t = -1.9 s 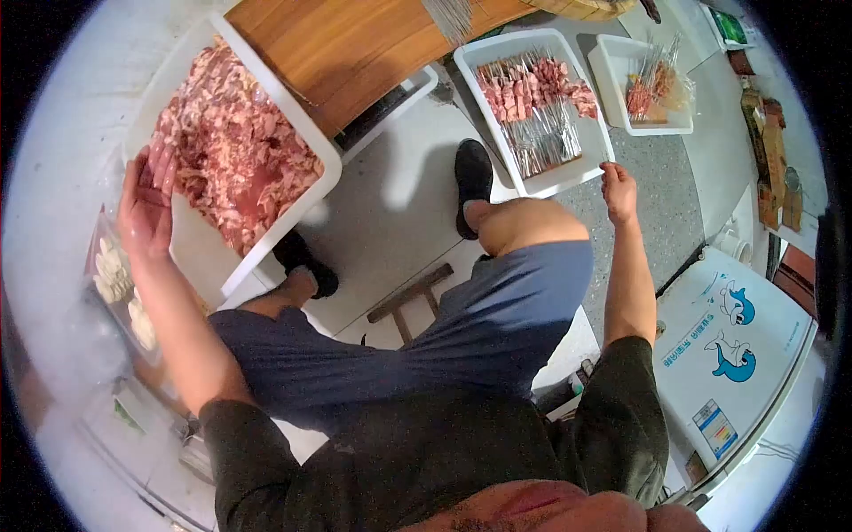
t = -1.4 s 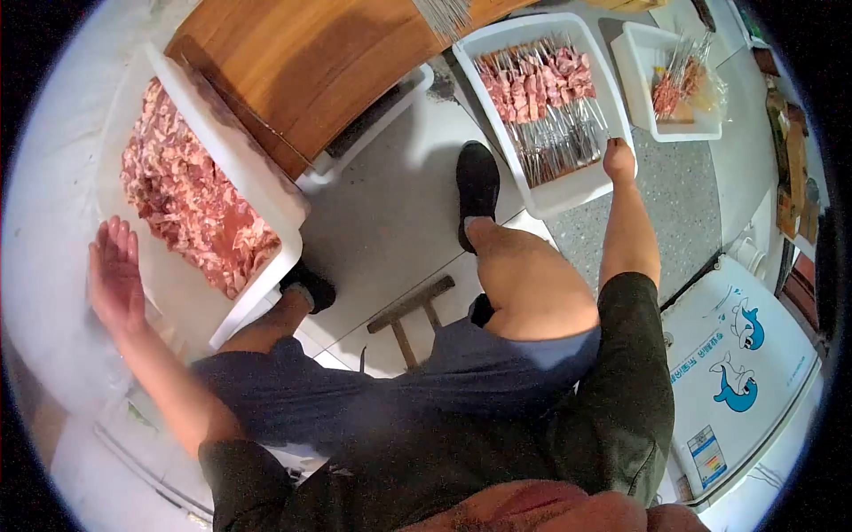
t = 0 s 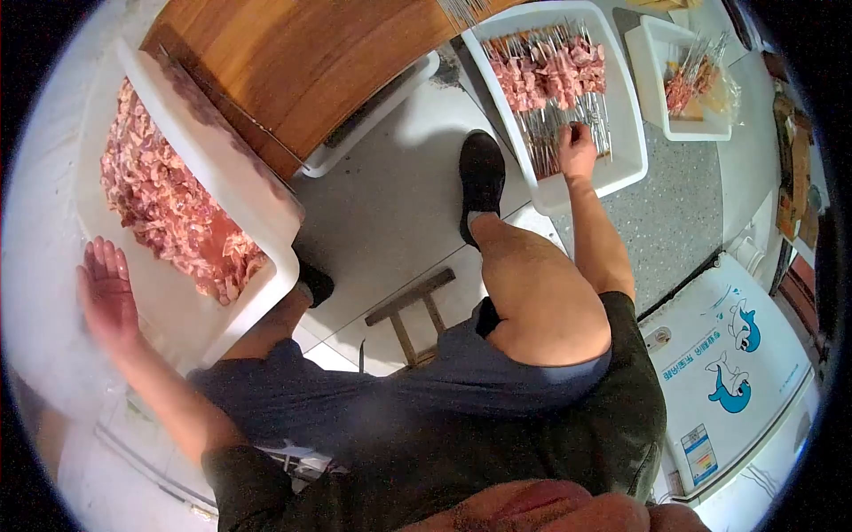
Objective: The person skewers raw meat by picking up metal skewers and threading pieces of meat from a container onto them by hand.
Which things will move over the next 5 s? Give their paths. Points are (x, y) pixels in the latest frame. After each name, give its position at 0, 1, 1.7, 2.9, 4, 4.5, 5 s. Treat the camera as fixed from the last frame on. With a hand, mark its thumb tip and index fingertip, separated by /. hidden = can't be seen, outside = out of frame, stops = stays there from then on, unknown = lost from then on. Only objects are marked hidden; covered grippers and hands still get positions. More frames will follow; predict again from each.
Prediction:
pair of metal skewers: (232, 109) hidden hidden (241, 118) (278, 91) (267, 56) (49, 131)
left hand: (80, 274)/(91, 247) (131, 251)/(124, 235) (125, 274)/(121, 258) (126, 243)/(127, 233) (110, 265)/(115, 252) (144, 230)/(147, 219) (102, 247)/(112, 234)
right hand: (563, 126)/(569, 123) (571, 105)/(577, 93) (284, 54)/(314, 51) (296, 174)/(308, 175) (303, 132)/(335, 118) (280, 94)/(284, 89) (222, 323)/(216, 296)

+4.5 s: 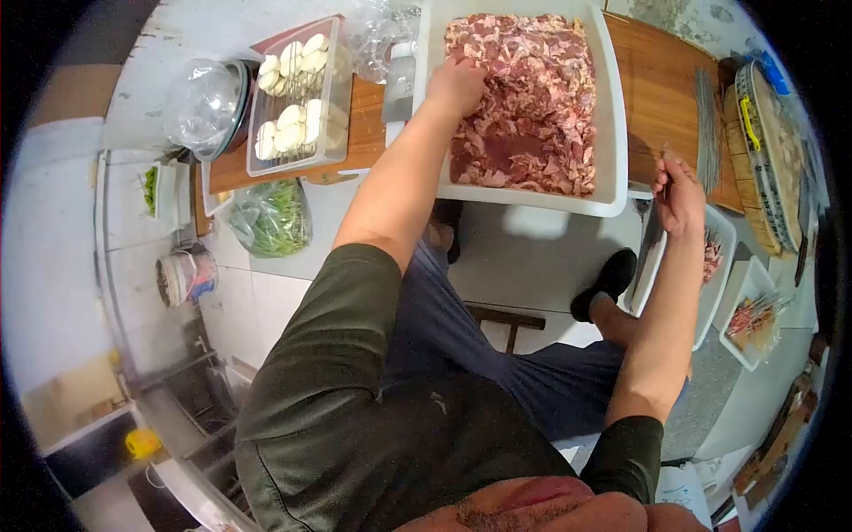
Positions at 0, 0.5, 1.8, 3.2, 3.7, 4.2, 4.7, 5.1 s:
pair of metal skewers: (662, 133) (703, 97) (561, 111) (557, 114) (556, 112) (554, 113) (558, 113) (549, 108)
raw meat piece: hidden (497, 61) (504, 40) (498, 35) stops
left hand: (472, 80)/(475, 79) (488, 50)/(496, 57) (491, 23)/(503, 27) (479, 19)/(497, 20) (482, 23)/(501, 24) (468, 18)/(488, 19) (482, 19)/(495, 21) (486, 21)/(502, 31)
right hand: (666, 155)/(665, 155) (674, 196)/(677, 189) (606, 199)/(606, 204) (600, 200)/(596, 212) (594, 199)/(591, 212) (595, 196)/(592, 213) (593, 200)/(591, 209) (589, 199)/(589, 206)

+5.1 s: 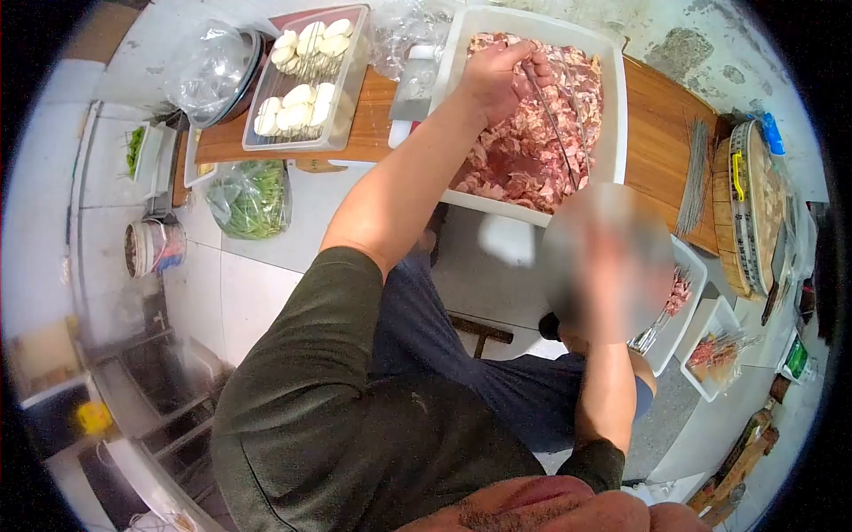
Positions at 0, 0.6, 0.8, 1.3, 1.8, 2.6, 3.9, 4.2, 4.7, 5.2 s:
pair of metal skewers: (564, 136) (559, 132) (560, 130) (565, 128) (562, 126) (565, 124) (590, 130) (602, 136) (607, 130) (574, 130)
raw meat piece: (530, 57) (521, 52) (524, 54) (532, 56) (530, 59) (540, 66) (568, 84) (584, 92) (586, 93) (551, 110)
left hand: (526, 44)/(537, 57) (511, 36)/(526, 44) (516, 39)/(529, 48) (521, 44)/(539, 59) (517, 39)/(533, 51) (536, 53)/(546, 64) (481, 111)/(484, 110) (481, 121)/(483, 116) (524, 70)/(530, 67) (512, 55)/(523, 51)
right hand: (587, 223)/(585, 230) (579, 221)/(576, 227) (578, 220)/(574, 227) (583, 218)/(580, 225) (582, 219)/(580, 223) (574, 202)/(567, 218) (602, 209)/(597, 201) (614, 222)/(607, 213) (616, 224)/(612, 217) (596, 226)/(595, 217)

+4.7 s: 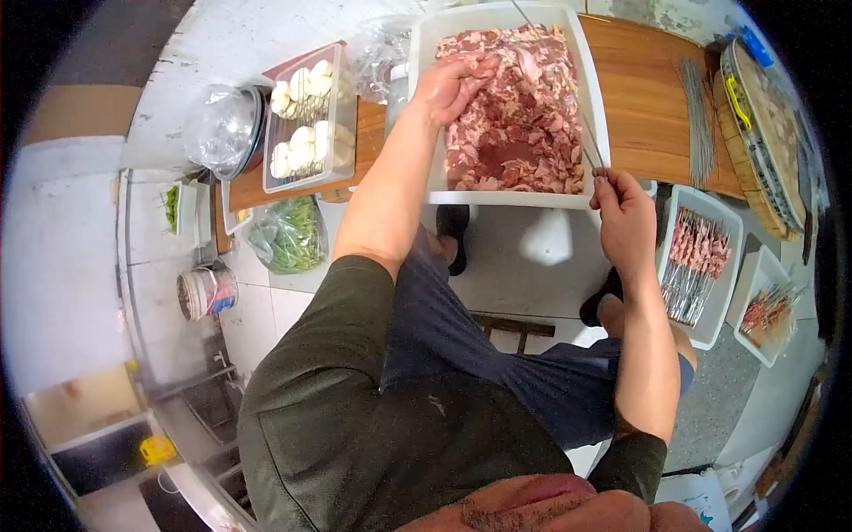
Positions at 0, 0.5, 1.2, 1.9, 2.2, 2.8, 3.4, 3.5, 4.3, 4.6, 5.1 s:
pair of metal skewers: (562, 90) (534, 102) (539, 101) (529, 99) (528, 99) stops
raw meat piece: (528, 61) (506, 90) (514, 83) (508, 82) (506, 83) (507, 84) (501, 86) stops
raw meat piece: (485, 66) (476, 61) (479, 65) (470, 58) (467, 57) (469, 71) stops
left hand: (473, 61)/(480, 56) (457, 51)/(469, 44) (476, 53)/(483, 59) (456, 48)/(474, 40) (453, 43)/(471, 40) (452, 41)/(478, 45) (457, 45)/(473, 41) (452, 43)/(466, 38) (451, 39)/(456, 36) (457, 41)/(465, 37) (452, 38)/(475, 37)
right hand: (600, 183)/(597, 177) (583, 191)/(583, 183) (587, 187)/(587, 181) (585, 189)/(586, 180) (583, 188)/(584, 180) (585, 188)/(586, 178) (582, 187)/(584, 177) (580, 185)/(584, 180) (573, 185)/(575, 185) stops

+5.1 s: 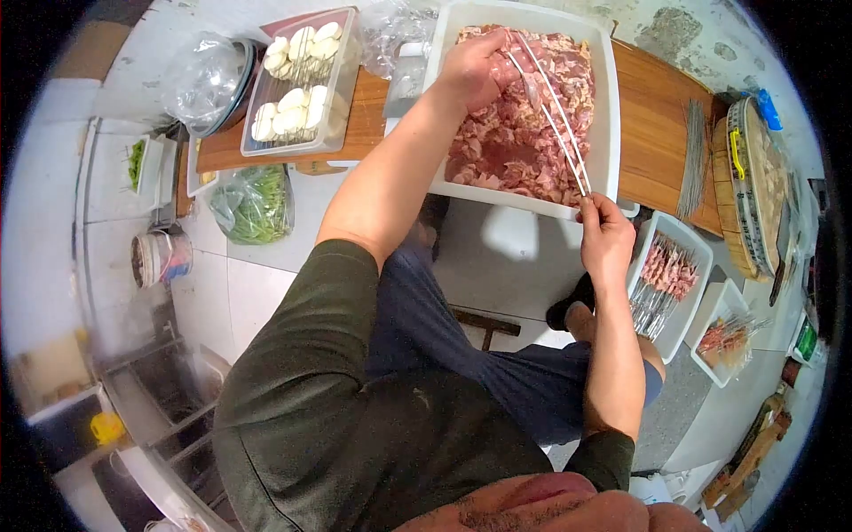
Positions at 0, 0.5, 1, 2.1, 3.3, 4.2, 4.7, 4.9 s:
pair of metal skewers: (552, 113) (559, 116) (562, 122) (560, 109) (560, 108) (599, 110) (632, 113) (637, 117)
raw meat piece: (534, 94) (540, 99) (540, 100) (539, 88) (540, 85) (586, 104) (621, 112) (624, 114)
raw meat piece: (503, 64) (512, 62) (513, 72) (532, 59) (524, 65) (583, 83) (613, 81) (616, 84)
left hand: (502, 31)/(522, 36) (517, 41)/(526, 41) (501, 37)/(521, 50) (520, 47)/(529, 50) (513, 48)/(527, 47) (516, 89)/(511, 84) (483, 92)/(478, 82) (510, 60)/(509, 72)
right hand: (585, 202)/(586, 198) (589, 207)/(589, 203) (586, 203)/(583, 208) (585, 199)/(583, 205) (585, 189)/(583, 200) (615, 194)/(610, 202) (639, 199)/(632, 206) (641, 201)/(634, 209)

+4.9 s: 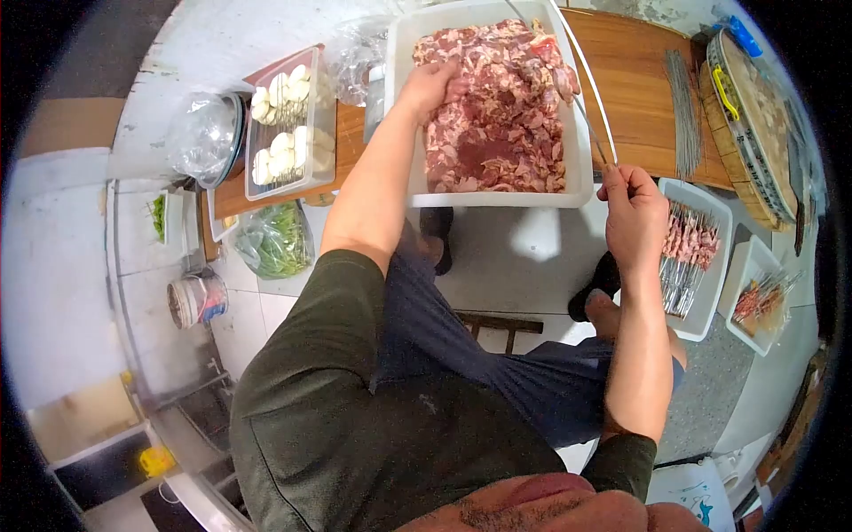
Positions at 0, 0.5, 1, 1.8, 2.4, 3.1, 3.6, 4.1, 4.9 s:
pair of metal skewers: (582, 80) (549, 91) (538, 95) (538, 98) (593, 86) (604, 93) (601, 95) (545, 104) (535, 102)
raw meat piece: (567, 81) (528, 85) (511, 88) (514, 93) (581, 89) (585, 88) (581, 87) (530, 106) (512, 96)
raw meat piece: (549, 52) (508, 63) (491, 71) (493, 75) (567, 66) (571, 63) (568, 64) (507, 86) (494, 79)
raw meat piece: (455, 85) (451, 55) (461, 49) (453, 56) (557, 54) (562, 49) (557, 50) (494, 74) (481, 67)
raw meat piece: hidden hidden hidden hidden hidden hidden (459, 95) (459, 69) (458, 56)
left hand: (453, 61)/(460, 73) (442, 56)/(453, 52) (451, 49)/(457, 36) (441, 59)/(438, 47) (453, 94)/(452, 80) (459, 94)/(449, 88) (464, 100)/(450, 88) (451, 64)/(458, 63) (462, 63)/(462, 50)
right hand: (609, 169)/(606, 179) (592, 177)/(592, 186) (584, 180)/(585, 184) (586, 181)/(589, 186) (630, 173)/(626, 187) (630, 176)/(626, 189) (626, 176)/(623, 186) (588, 181)/(592, 182) (583, 179)/(588, 182)

